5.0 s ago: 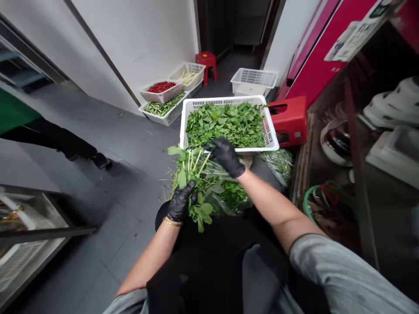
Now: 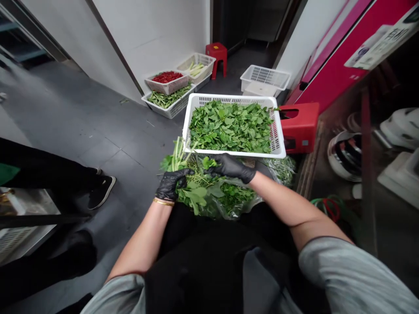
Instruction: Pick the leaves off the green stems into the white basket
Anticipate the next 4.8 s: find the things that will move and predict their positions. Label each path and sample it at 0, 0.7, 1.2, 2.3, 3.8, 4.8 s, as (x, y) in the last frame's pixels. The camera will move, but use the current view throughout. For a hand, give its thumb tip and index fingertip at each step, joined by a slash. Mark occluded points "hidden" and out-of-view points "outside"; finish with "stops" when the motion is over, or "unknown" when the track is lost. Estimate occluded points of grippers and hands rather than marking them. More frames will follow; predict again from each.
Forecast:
bunch of leafy green stems: (183, 179) (177, 186) (175, 187) (188, 190) (188, 195) (168, 182)
left hand: (190, 171)/(188, 174) (187, 182)/(184, 175) (198, 193)/(193, 192) (194, 184)/(189, 181) (192, 191)/(193, 190) (178, 177)/(178, 176)
right hand: (205, 171)/(207, 167) (190, 172)/(193, 172) (186, 183)/(183, 181) (209, 154)/(211, 158) (209, 170)/(214, 171) (225, 141)/(222, 147)

